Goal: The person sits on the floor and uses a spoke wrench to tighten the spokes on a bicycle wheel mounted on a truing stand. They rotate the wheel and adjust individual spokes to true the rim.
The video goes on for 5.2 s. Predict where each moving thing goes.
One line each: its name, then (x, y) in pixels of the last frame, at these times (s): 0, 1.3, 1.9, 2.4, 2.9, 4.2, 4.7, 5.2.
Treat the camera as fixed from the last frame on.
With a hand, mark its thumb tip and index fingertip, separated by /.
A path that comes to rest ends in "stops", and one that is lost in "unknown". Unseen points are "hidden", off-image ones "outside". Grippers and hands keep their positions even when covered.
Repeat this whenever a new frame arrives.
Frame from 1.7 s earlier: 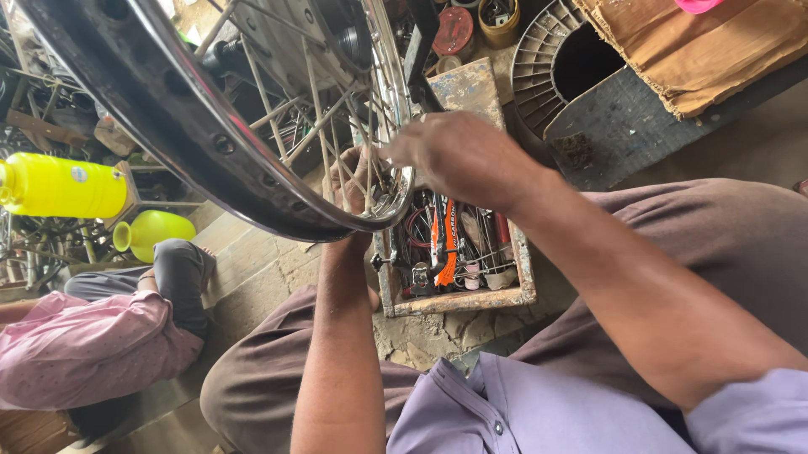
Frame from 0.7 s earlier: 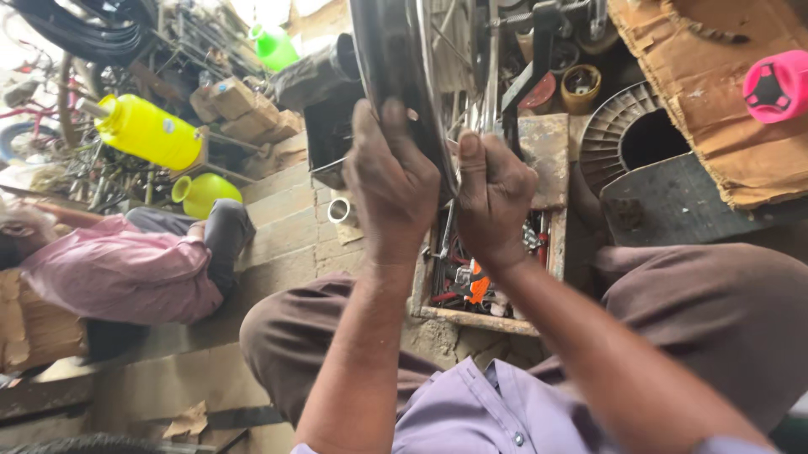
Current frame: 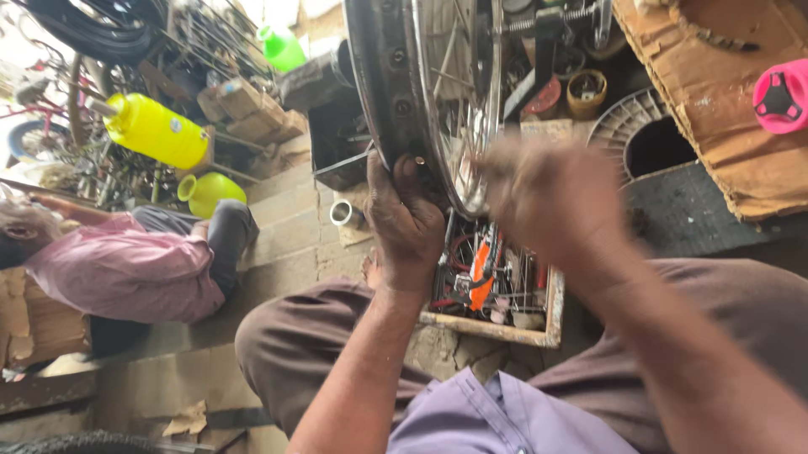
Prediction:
spoked metal wheel: (423, 88) (386, 94) (398, 91) (382, 99) (368, 86) (369, 99) (373, 117) (362, 96)
small metal spoke wrench: hidden (459, 195) (450, 205) (462, 205) (476, 205) (466, 194) hidden hidden
left hand: (408, 164)/(414, 158) (418, 218)/(431, 211) (412, 199)/(425, 203) (419, 220)/(426, 221) (433, 230)/(437, 211) (452, 227)/(448, 208) (458, 252)/(461, 241) (435, 230)/(440, 220)
right hand: (477, 150)/(489, 166) (489, 196)/(472, 191) (464, 150)/(462, 171) (470, 155)/(486, 174) (488, 193)/(493, 195) (478, 169)/(481, 182) (501, 126)/(497, 143) (478, 171)/(491, 192)

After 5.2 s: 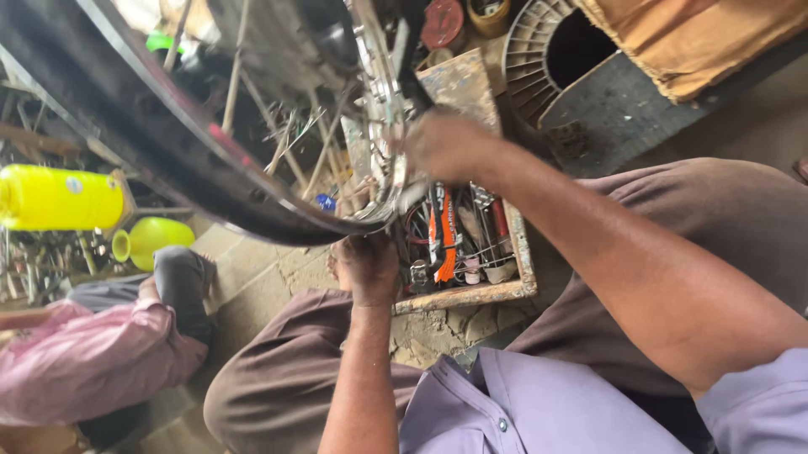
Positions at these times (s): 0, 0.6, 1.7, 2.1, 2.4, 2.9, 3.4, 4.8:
spoked metal wheel: (227, 101) (220, 103) (254, 122) (328, 115) (293, 103) (264, 126) (296, 87) (293, 140)
left hand: (372, 220)/(374, 206) (367, 212)/(363, 198) (408, 216)/(383, 193) (410, 263)/(406, 249) (349, 246)/(353, 234) outside/(65, 46) outside (372, 256)/(377, 261)
right hand: (387, 148)/(412, 163) (398, 179)/(401, 176) (388, 165)/(388, 164) (399, 126)/(414, 134) (410, 119)/(423, 133) (350, 55)/(383, 73) outside (437, 154)/(441, 147)

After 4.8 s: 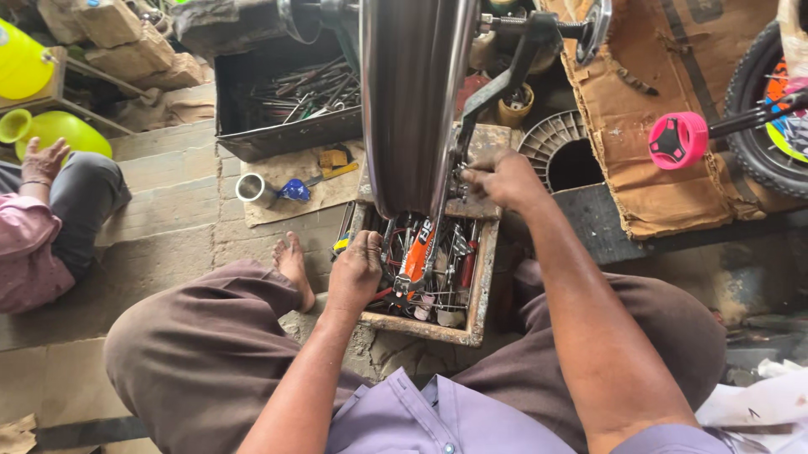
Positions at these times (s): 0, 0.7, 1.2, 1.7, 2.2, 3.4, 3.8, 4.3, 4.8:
spoked metal wheel: (414, 95) (414, 95) (414, 95) (402, 81) (404, 76) (407, 72) stops
left hand: (375, 237)/(374, 244) (379, 236)/(377, 244) (383, 237)/(378, 244) (411, 217)/(405, 203) (411, 213)/(411, 205) (416, 215)/(414, 206) (418, 215)/(413, 206) (412, 214)/(409, 206) (403, 209)/(406, 206)

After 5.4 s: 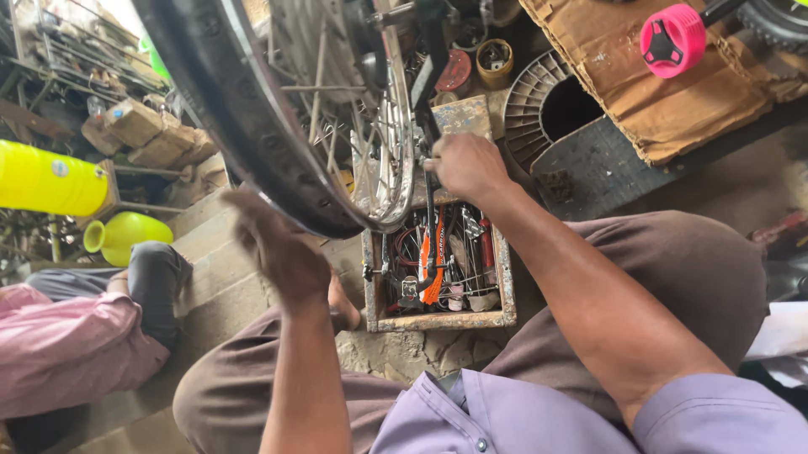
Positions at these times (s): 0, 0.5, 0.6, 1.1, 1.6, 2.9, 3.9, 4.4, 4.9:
spoked metal wheel: (288, 101) (257, 93) (253, 87) (259, 77) (260, 86) (300, 102) (293, 128) (337, 101) (313, 124)
left hand: (305, 195)/(308, 189) (334, 167)/(362, 147) (336, 169)/(356, 143) (326, 153)/(359, 138) (327, 152)/(361, 144) (360, 173)/(365, 143) (285, 166)/(300, 154) (319, 142)/(298, 117) (341, 221)/(340, 206)
right hand: (428, 163)/(438, 163) (410, 162)/(412, 155) (406, 165)/(409, 159) (404, 159)/(400, 160) (411, 149)/(403, 151) (402, 195)/(407, 192) (327, 104)/(366, 121) (392, 150)/(405, 177) (386, 215)/(393, 220)

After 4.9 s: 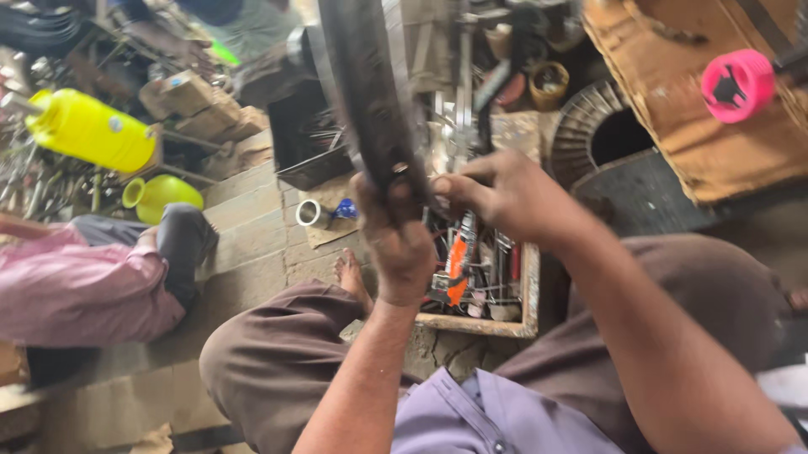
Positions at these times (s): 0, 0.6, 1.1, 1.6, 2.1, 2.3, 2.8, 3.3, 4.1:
spoked metal wheel: (391, 95) (325, 69) (335, 71) (344, 86) (360, 84) (336, 71) (340, 61) (344, 71) (358, 100)
left hand: (399, 188)/(399, 175) (417, 200)/(415, 177) (424, 193)/(431, 172) (453, 215)/(442, 179) (452, 228)/(443, 211) (445, 210)/(434, 185) (410, 216)/(410, 199) (421, 209)/(428, 199) (407, 208)/(419, 188)
right hand: (440, 189)/(444, 197) (468, 177)/(475, 178) (455, 183)/(446, 198) (461, 156)/(458, 172) (464, 128)/(466, 147) (469, 145)/(475, 155) (468, 167)/(468, 169) (454, 183)/(455, 181) (481, 128)/(471, 156)

